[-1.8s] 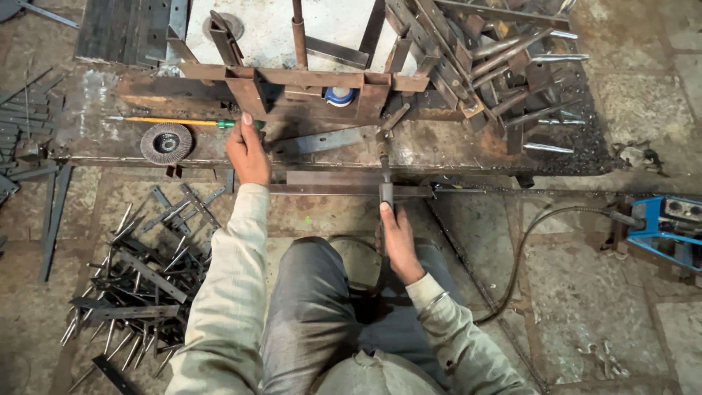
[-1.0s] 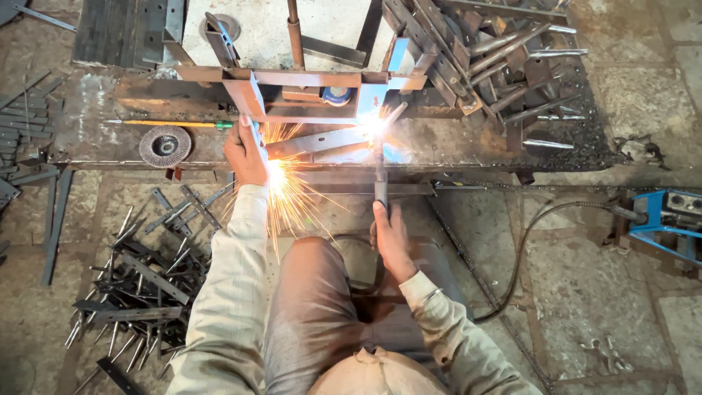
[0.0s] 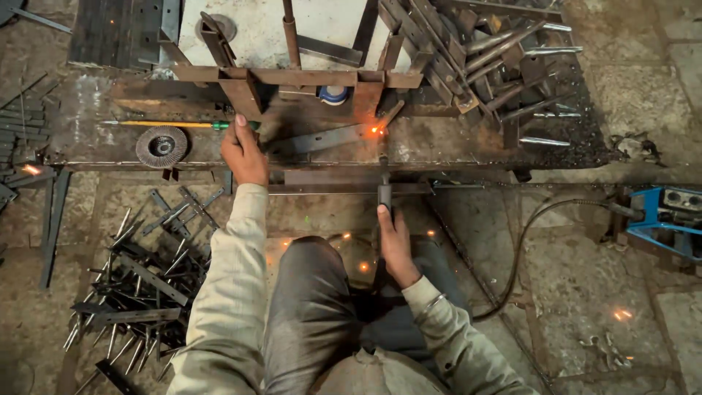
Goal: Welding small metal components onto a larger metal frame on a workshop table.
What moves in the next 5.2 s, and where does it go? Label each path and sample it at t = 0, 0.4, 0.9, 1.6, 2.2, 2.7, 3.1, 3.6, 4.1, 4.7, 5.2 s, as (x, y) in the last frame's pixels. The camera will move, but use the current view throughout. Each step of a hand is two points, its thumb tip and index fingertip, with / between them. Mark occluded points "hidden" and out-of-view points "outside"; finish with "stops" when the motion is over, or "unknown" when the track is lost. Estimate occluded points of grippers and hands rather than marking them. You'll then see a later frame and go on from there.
welding torch: (384, 192) (382, 190) (383, 191) (383, 190) (385, 191) (385, 191) (394, 193) (332, 197) (309, 197) stops
left hand: (239, 117)/(251, 135) (242, 118)/(253, 134) (242, 118)/(257, 129) (239, 118)/(255, 127) (240, 119)/(255, 129) (240, 119)/(256, 133) (231, 115)/(243, 133) (258, 119)/(253, 116) (261, 112)/(261, 116) (264, 119)/(265, 123) (265, 118)/(264, 121)
right hand: (382, 206)/(389, 204) (381, 203)/(379, 205) (381, 204)/(377, 209) (381, 204)/(377, 209) (383, 203)/(378, 212) (383, 204)/(378, 211) (395, 208)/(388, 208) (338, 210)/(341, 213) (313, 211)/(328, 214) (310, 212)/(325, 217) (313, 213)/(327, 221)

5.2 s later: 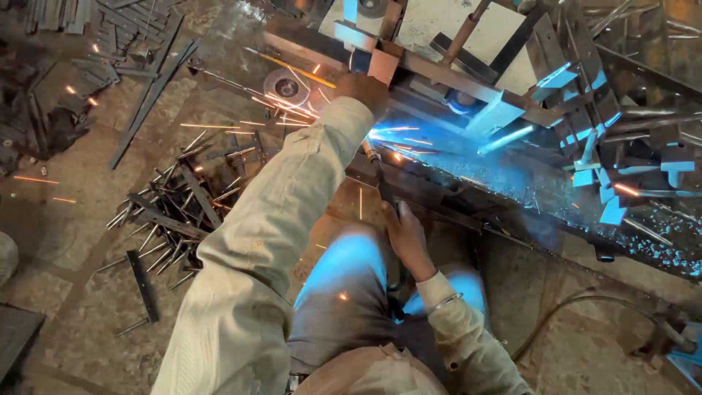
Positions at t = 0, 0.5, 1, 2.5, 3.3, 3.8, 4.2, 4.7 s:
welding torch: (385, 190) (386, 189) (386, 190) (390, 189) (389, 189) (453, 225) stops
flat steel bar with two pins: (426, 137) (424, 138) (425, 137) (427, 136) (426, 135) (419, 139) (412, 135) (405, 139)
left hand: (378, 100)/(373, 102) (375, 97)/(372, 99) (375, 97)/(371, 101) (377, 96)/(372, 100) (374, 97)/(369, 102) (388, 107)/(370, 93) (375, 103)/(356, 98) (375, 87)/(371, 96)
right hand: (384, 206)/(389, 219) (387, 204)/(392, 210) (387, 204)/(389, 215) (389, 203)/(390, 219) (389, 202)/(390, 212) (438, 242)/(434, 236) (436, 237)/(436, 231) (434, 236)/(432, 232)

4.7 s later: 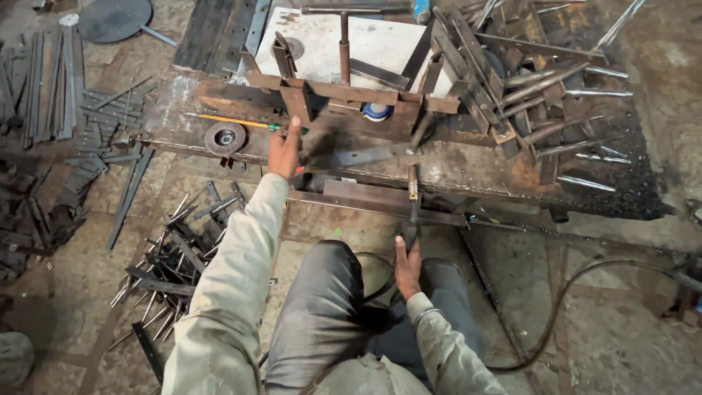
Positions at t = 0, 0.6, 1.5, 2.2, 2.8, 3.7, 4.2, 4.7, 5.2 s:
welding torch: (411, 225) (416, 228) (420, 229) (403, 235) (398, 233) (393, 243) (395, 246) (400, 242) (404, 243)
flat steel bar with two pins: (354, 158) (238, 229) (118, 242) stops
flat steel bar with two pins: (540, 48) (540, 48) (540, 48) (540, 48) (540, 48) (484, 51) (487, 77) (316, 178) (349, 169)
left hand: (296, 120)/(301, 128) (128, 233)/(153, 252) (132, 312)/(123, 330) (322, 202)/(300, 186) (515, 157)/(502, 133) (567, 25)/(539, 33) outside (193, 132)/(205, 163) (310, 132)/(299, 150)
right hand: (400, 238)/(400, 235) (401, 237)/(401, 241) (406, 240)/(415, 227) (391, 248)/(402, 241) (388, 244)/(387, 249) (384, 252)/(394, 246) (386, 255)/(391, 250) (389, 253)/(398, 247) (392, 254)/(399, 245)

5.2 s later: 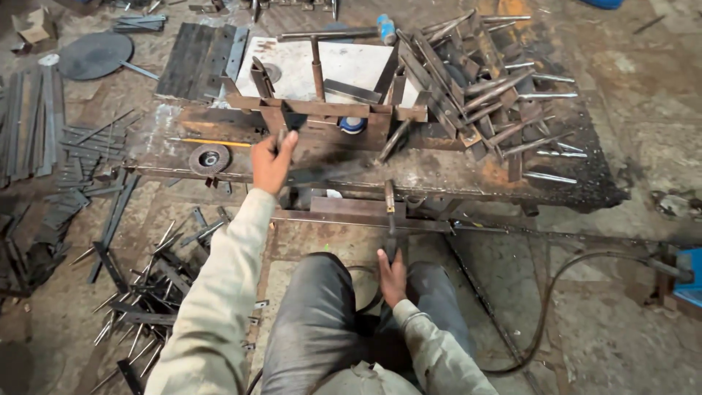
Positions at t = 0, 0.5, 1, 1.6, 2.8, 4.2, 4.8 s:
welding torch: (392, 239) (389, 242) (388, 241) (389, 241) (391, 242) (390, 216) (398, 241)
left hand: (294, 136)/(285, 155) (278, 130)/(271, 133) (277, 135)/(272, 142) (278, 130)/(274, 136) (306, 132)/(293, 128) (307, 137)/(288, 135) (306, 133)/(287, 130)
right hand: (380, 251)/(387, 243) (376, 252)/(384, 250) (377, 252)/(382, 249) (377, 251)/(384, 247) (378, 252)/(380, 248) (386, 227)/(387, 228) (387, 251)/(388, 247)

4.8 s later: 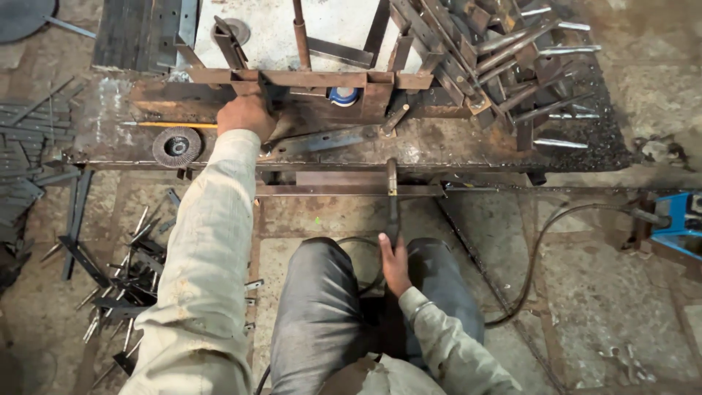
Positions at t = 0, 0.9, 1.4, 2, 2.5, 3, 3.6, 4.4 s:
welding torch: (393, 223) (390, 221) (385, 216) (385, 219) (386, 222) (383, 225) (383, 222) (379, 229)
flat steel bar with two pins: (327, 140) (334, 142) (334, 138) (409, 221) (331, 147) (339, 144) (338, 141) (422, 218)
left hand: (284, 113)/(260, 108) (282, 114)/(276, 114) (431, 116)/(408, 94) (423, 107)/(414, 125) (278, 82)/(266, 107) (279, 105)/(251, 102) (421, 116)/(397, 105) (417, 97)/(404, 138)

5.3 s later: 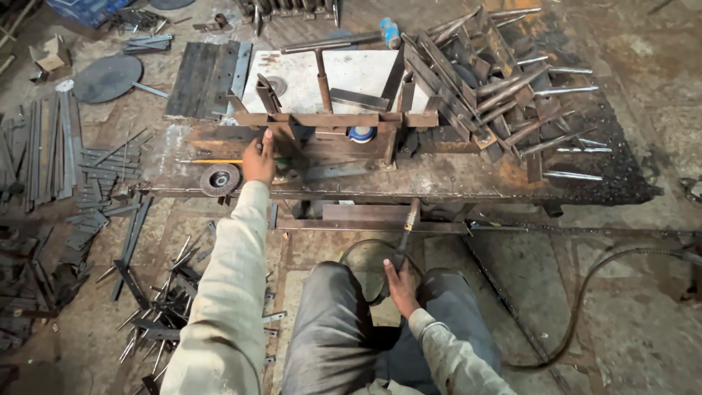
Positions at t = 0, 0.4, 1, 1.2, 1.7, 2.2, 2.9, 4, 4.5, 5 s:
flat steel bar with two pins: (338, 170) (339, 169) (331, 173) (332, 172) (337, 191) (397, 224) (357, 181) (412, 234) (357, 184) (352, 172)
left hand: (270, 131)/(269, 140) (278, 131)/(244, 131) (399, 154)/(387, 152) (402, 152)/(392, 152) (396, 174)/(400, 179) (388, 176)/(379, 200) (287, 137)/(284, 141) (409, 147)/(400, 184) (305, 132)/(303, 150) (275, 132)/(287, 143)
right hand: (386, 263)/(396, 254) (384, 264)/(391, 256) (385, 266)/(390, 260) (386, 265)/(388, 264) (386, 263)/(389, 266) (388, 266)/(394, 258) (386, 267)/(389, 268) (389, 261)/(392, 264) (389, 262)/(396, 262) (400, 258)/(415, 262)

